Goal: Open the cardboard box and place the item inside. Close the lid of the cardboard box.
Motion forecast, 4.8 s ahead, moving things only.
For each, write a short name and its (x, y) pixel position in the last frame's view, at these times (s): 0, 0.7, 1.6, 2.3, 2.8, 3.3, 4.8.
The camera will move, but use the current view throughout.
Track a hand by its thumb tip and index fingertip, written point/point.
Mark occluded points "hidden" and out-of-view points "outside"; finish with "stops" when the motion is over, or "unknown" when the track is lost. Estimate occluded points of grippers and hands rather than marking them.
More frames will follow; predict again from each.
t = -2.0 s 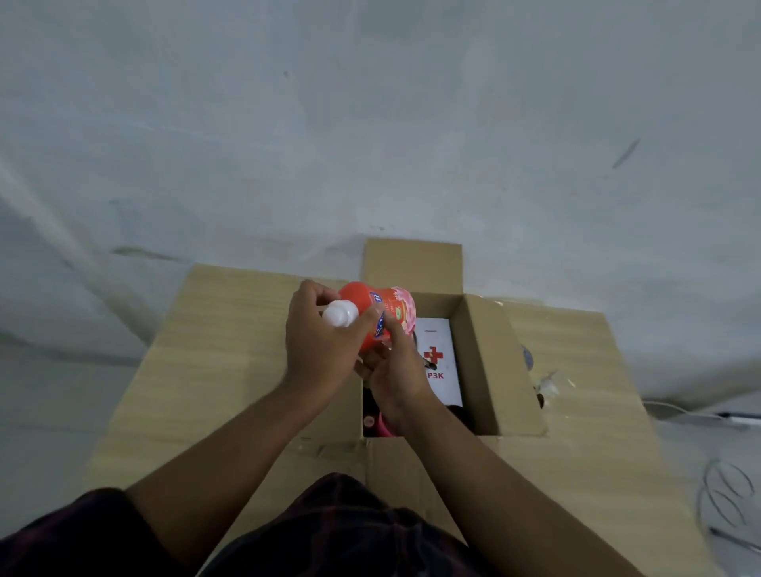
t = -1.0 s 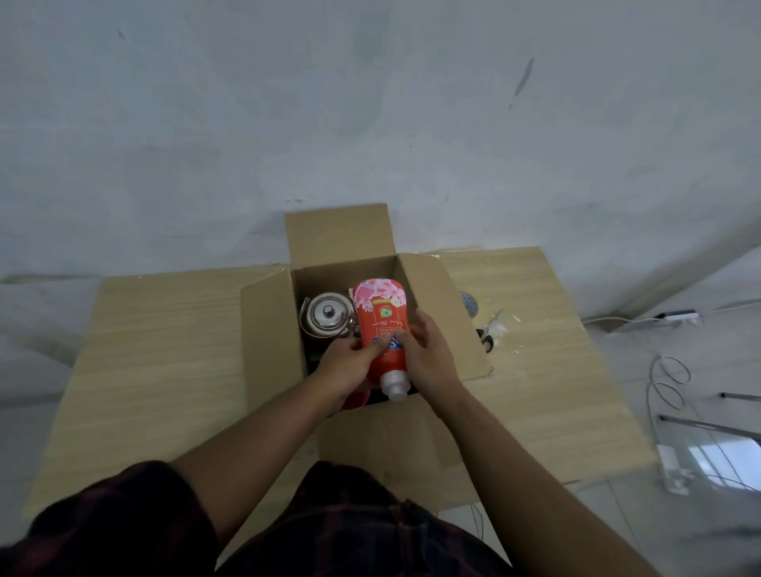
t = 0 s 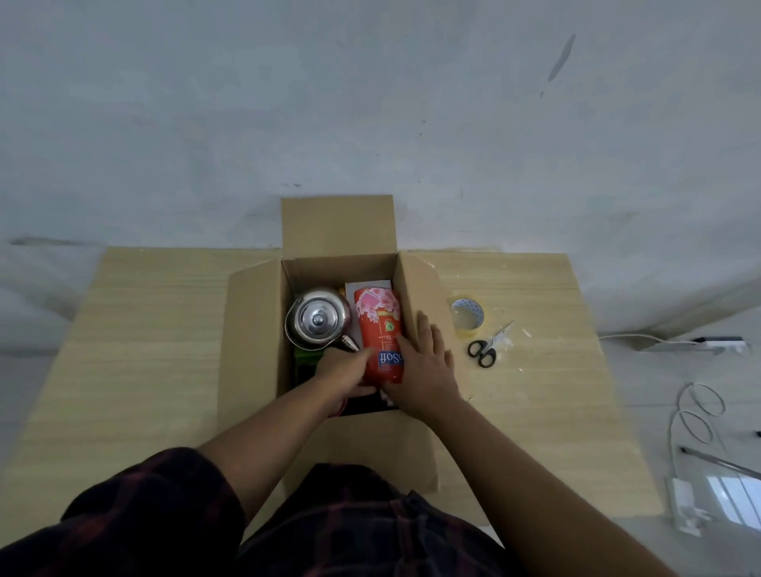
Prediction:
small steel kettle: (320, 319) (318, 300) (323, 301) (323, 308) stops
brown cardboard box: (342, 338) (342, 338) (342, 338) (342, 338) (342, 338) (346, 336) (345, 360)
left hand: (377, 349)/(368, 356) (332, 321)/(318, 311) (306, 311)/(285, 303) (305, 328)/(292, 285) (283, 352)/(279, 302) (280, 352)/(273, 291) (277, 358)/(297, 320)
right hand: (378, 381)/(398, 325) (372, 364)/(387, 318) (368, 364)/(387, 316) (369, 363)/(389, 313) (368, 316)/(395, 270) (364, 250)/(405, 224) (421, 397)/(451, 364)

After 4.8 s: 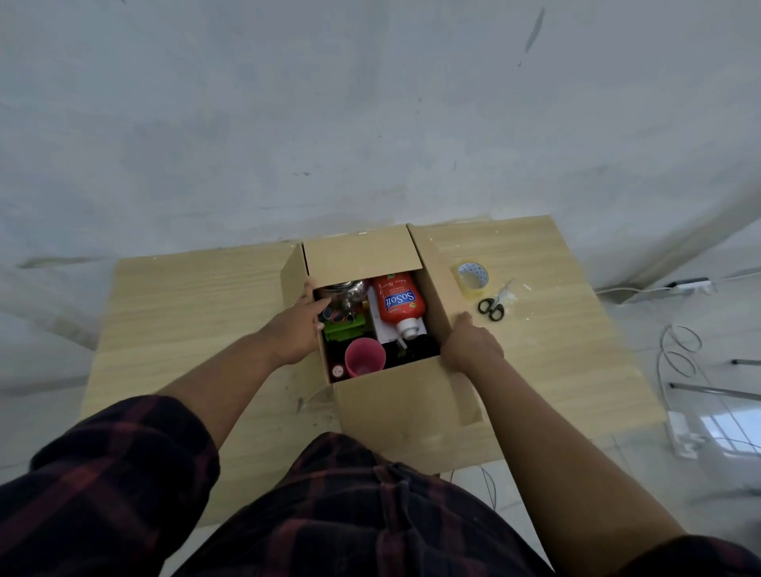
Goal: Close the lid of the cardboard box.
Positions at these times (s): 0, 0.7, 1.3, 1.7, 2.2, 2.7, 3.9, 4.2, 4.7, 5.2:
brown cardboard box: (377, 324) (375, 311) (371, 304) (376, 302) (377, 305) (377, 303) stops
left hand: (316, 329)/(328, 294) (318, 324)/(315, 288) (233, 300)/(254, 326) (344, 271)/(332, 258) (376, 347)/(361, 304) (376, 349)/(361, 305) (384, 359)/(354, 299) (376, 343)/(357, 298) (362, 290)/(351, 242) (366, 289)/(354, 234)
right hand: (450, 346)/(471, 315) (402, 329)/(417, 299) (391, 336)/(401, 298) (399, 334)/(404, 288) (402, 332)/(411, 286) (434, 320)/(479, 293) (386, 333)/(392, 292) (402, 312)/(411, 279) (373, 327)/(394, 289) (387, 317)/(383, 289)

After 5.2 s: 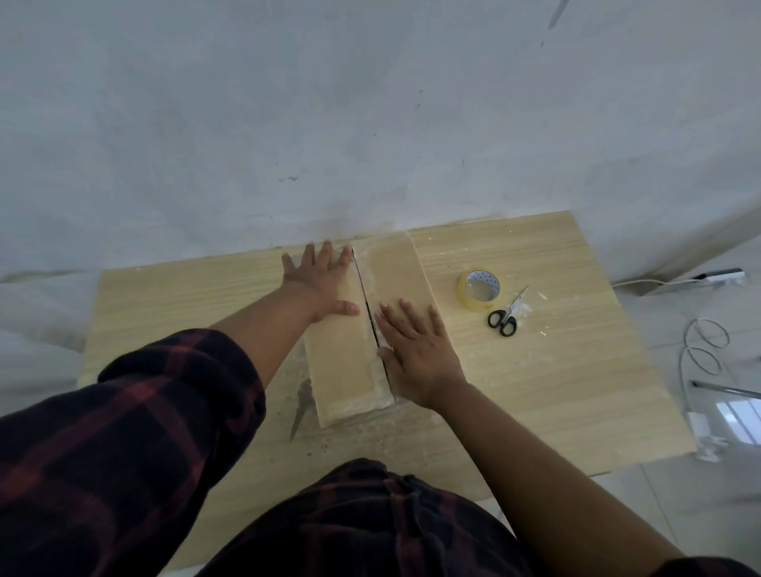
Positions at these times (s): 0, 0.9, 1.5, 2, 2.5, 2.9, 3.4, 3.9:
brown cardboard box: (371, 324) (373, 327) (354, 330) (353, 330) (348, 327) (328, 321) (338, 317) (339, 324)
left hand: (361, 311)/(348, 247) (384, 412)/(372, 343) (336, 425)/(344, 345) (414, 398)/(364, 328) (425, 405)/(366, 325) (333, 427)/(336, 322) (284, 390)/(332, 315) (337, 375)/(327, 320)
right hand: (383, 346)/(380, 312) (384, 343)/(410, 295) (370, 356)/(407, 302) (391, 332)/(389, 297) (363, 295)/(365, 246) (356, 300)/(374, 247) (392, 326)/(418, 273) (394, 344)/(426, 296)

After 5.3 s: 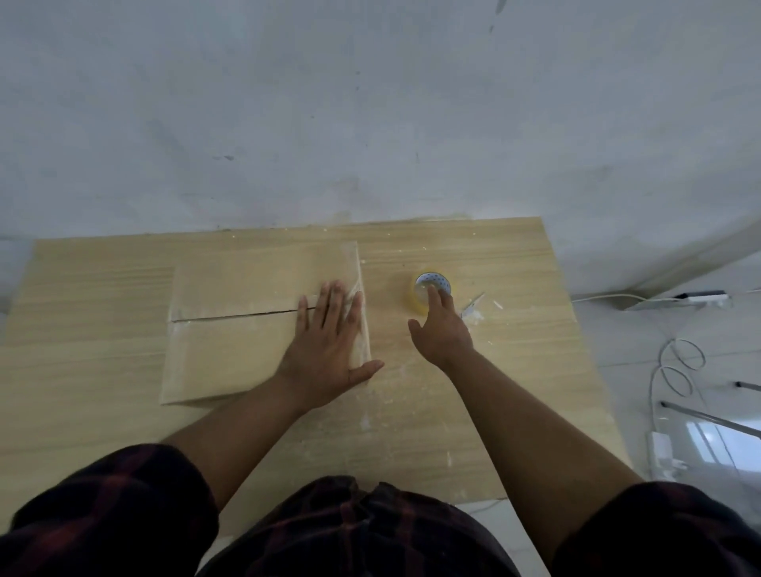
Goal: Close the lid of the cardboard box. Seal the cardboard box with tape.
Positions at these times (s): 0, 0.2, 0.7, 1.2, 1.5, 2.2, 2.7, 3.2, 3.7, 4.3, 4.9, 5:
roll of clear yellowish tape: (430, 292) (430, 292) (415, 290) (326, 289) (274, 321) (263, 322) (258, 321) (249, 333) (247, 339) (258, 327) (247, 333) (244, 334)
left hand: (380, 359)/(352, 296) (380, 359)/(348, 294) (377, 358)/(348, 290) (307, 317)/(292, 274) (245, 339)/(248, 312) (232, 320)/(242, 329) (225, 313)/(236, 331) (225, 328)/(236, 333) (224, 342)/(238, 338) (234, 338)/(244, 341) (225, 330)/(235, 335) (224, 331)/(235, 335)
right hand: (411, 321)/(432, 290) (411, 320)/(428, 291) (422, 299)/(419, 298) (352, 284)/(354, 301) (293, 299)/(287, 310) (263, 314)/(282, 293) (245, 335)/(281, 291) (223, 371)/(264, 297) (226, 376)/(258, 309) (222, 353)/(275, 305) (227, 369)/(268, 308) (221, 374)/(263, 308)

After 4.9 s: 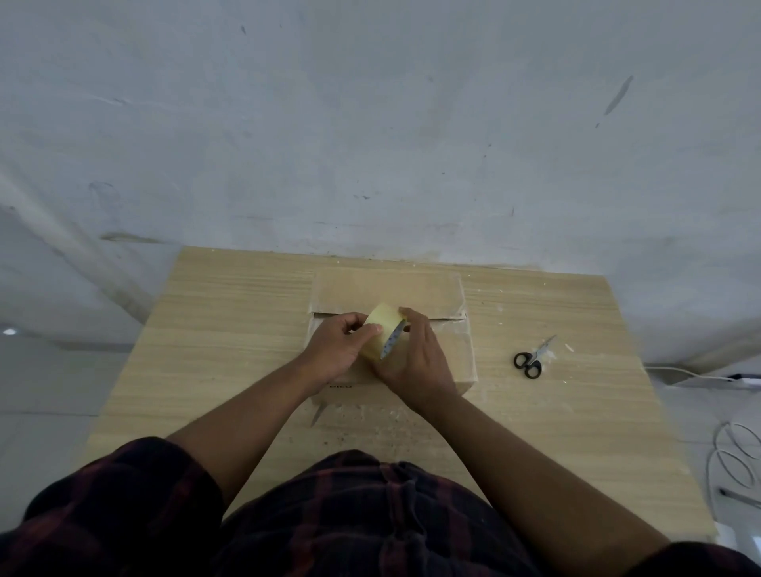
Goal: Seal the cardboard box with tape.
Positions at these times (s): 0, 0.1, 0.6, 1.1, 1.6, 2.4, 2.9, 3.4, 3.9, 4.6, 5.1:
left hand: (377, 323)/(381, 329) (376, 324)/(381, 329) (375, 327)/(382, 329) (373, 328)/(380, 329) (377, 323)/(384, 329) (373, 326)/(382, 325) (369, 332)/(380, 330) (370, 332)/(379, 320) (375, 333)/(381, 327) (371, 327)/(378, 328) (378, 348)/(381, 339)
right hand: (369, 357)/(404, 313) (366, 360)/(401, 312) (363, 355)/(402, 312) (363, 357)/(403, 315) (368, 363)/(400, 317) (364, 359)/(404, 315) (366, 363)/(404, 319) (367, 360)/(407, 315) (370, 364)/(410, 318) (371, 363)/(409, 312) (380, 329)/(387, 302)

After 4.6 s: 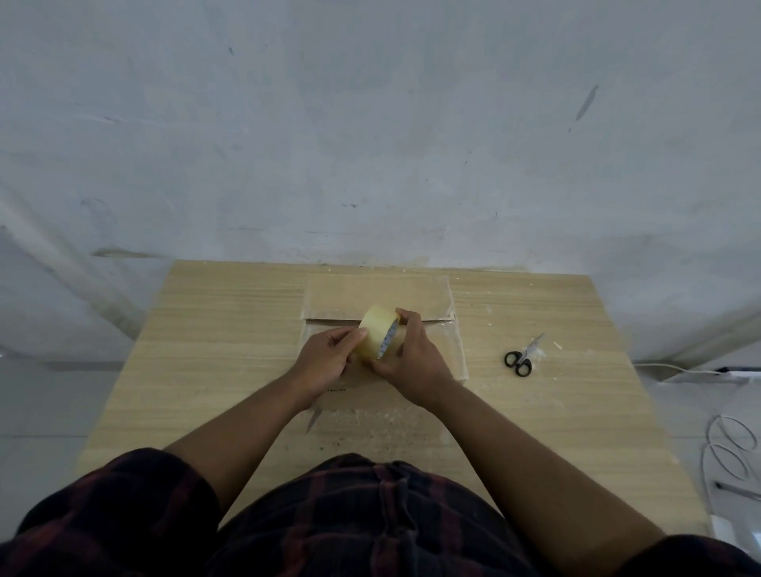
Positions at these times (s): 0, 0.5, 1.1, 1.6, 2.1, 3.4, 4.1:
left hand: (362, 328)/(369, 329) (370, 349)/(373, 340) (369, 351)/(371, 348) (366, 348)/(371, 342) stops
right hand: (363, 364)/(398, 314) (371, 330)/(377, 304) (369, 323)/(379, 309) (376, 317)/(389, 329) (364, 317)/(372, 306) (373, 313)/(379, 321) (362, 318)/(373, 312)

